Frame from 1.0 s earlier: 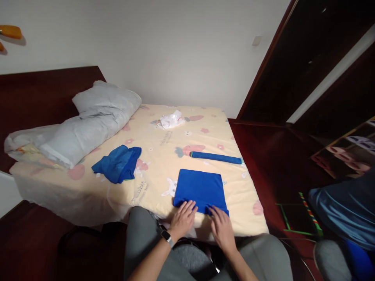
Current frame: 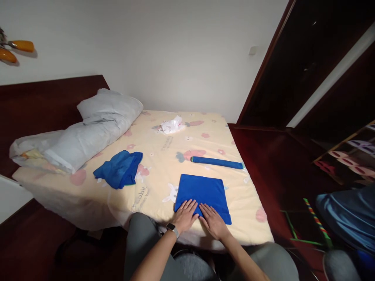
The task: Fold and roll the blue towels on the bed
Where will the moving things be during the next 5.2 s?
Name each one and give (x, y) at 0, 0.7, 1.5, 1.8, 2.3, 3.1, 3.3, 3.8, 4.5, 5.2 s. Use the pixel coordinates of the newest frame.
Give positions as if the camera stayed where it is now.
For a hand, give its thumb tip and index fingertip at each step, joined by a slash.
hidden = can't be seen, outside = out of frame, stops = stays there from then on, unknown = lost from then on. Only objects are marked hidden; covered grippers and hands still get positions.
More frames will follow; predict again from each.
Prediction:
left hand: (198, 216)/(199, 203) (194, 191)/(195, 181) (180, 200)/(182, 189) (186, 214)/(192, 204) (174, 213)/(183, 209) (178, 207)/(177, 202) (178, 208)/(177, 203) (201, 225)/(206, 211) (181, 212)/(187, 202) (195, 200)/(196, 190)
right hand: (202, 218)/(199, 206) (206, 193)/(205, 184) (224, 216)/(222, 203) (223, 223)/(218, 209) (232, 228)/(221, 217) (229, 221)/(231, 213) (228, 220)/(227, 215) (206, 226)/(203, 212) (224, 221)/(218, 208) (209, 200)/(209, 191)

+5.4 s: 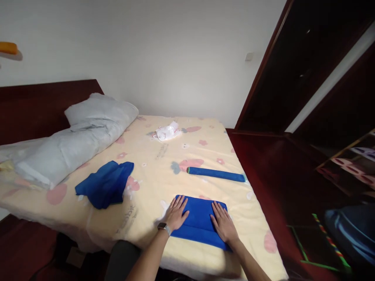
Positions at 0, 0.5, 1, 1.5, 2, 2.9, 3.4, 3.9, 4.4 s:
royal blue towel: (199, 221) (199, 220) (199, 221) (199, 229) (200, 227) (200, 224) (200, 223) (201, 217) (201, 214)
left hand: (189, 211)/(189, 198) (186, 210)/(187, 197) (183, 244)/(185, 227) (172, 238)/(181, 231) (172, 224)/(172, 214) (193, 241)/(198, 225) (178, 233)/(185, 217) (177, 208)/(177, 206) (192, 218)/(196, 205)
right hand: (211, 215)/(211, 203) (213, 216)/(213, 203) (216, 251)/(214, 234) (231, 252)/(217, 238) (227, 239)/(228, 232) (211, 244)/(208, 227) (222, 240)/(214, 226) (225, 222)/(223, 217) (213, 223)/(209, 208)

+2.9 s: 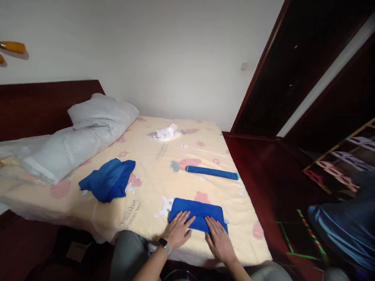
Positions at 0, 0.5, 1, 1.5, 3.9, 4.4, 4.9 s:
royal blue towel: (198, 215) (198, 214) (199, 208) (199, 207) (218, 183) stops
lighter blue stained towel: (107, 177) (107, 177) (107, 177) (107, 177) (107, 177) (135, 200) (169, 226)
left hand: (191, 231)/(196, 216) (178, 225)/(184, 211) (177, 202)/(177, 201) (190, 211)/(195, 200) (90, 177)/(94, 177) unknown
right hand: (207, 234)/(204, 219) (217, 231)/(210, 218) (219, 214)/(218, 211) (209, 215)/(206, 202) unknown

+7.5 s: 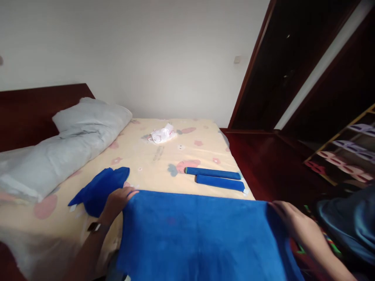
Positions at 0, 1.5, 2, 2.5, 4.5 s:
lighter blue stained towel: (202, 237) (196, 220) (200, 223) (189, 223) (209, 259)
left hand: (137, 192)/(135, 193) (272, 277)/(272, 256) unknown

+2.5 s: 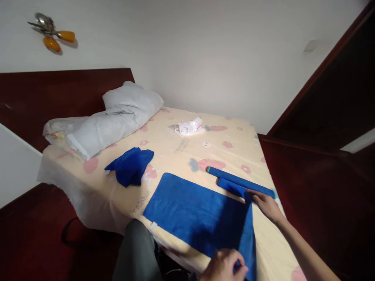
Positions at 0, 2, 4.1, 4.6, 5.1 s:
lighter blue stained towel: (202, 220) (234, 272) (213, 224) (212, 232) (211, 229)
left hand: (249, 267)/(252, 267) (159, 218)/(153, 213) (177, 234)/(172, 240) (177, 242)/(173, 242) (173, 245)/(177, 239)
right hand: (254, 195)/(246, 192) outside outside outside unknown

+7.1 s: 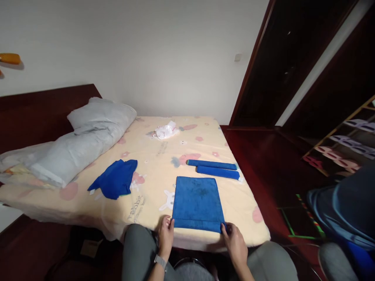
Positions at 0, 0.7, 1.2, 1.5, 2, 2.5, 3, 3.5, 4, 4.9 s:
left hand: (173, 218)/(170, 218) (190, 235)/(193, 220) (177, 230)/(181, 218) (173, 227)/(181, 219) (169, 232)/(180, 226) (173, 221)/(173, 218) (171, 220)/(173, 220) (173, 221)/(175, 218) (191, 232)/(196, 221) (186, 228)/(189, 214)
right hand: (223, 224)/(225, 226) (203, 238)/(203, 222) (220, 238)/(216, 222) (223, 235)/(216, 222) (228, 241)/(219, 231) unknown

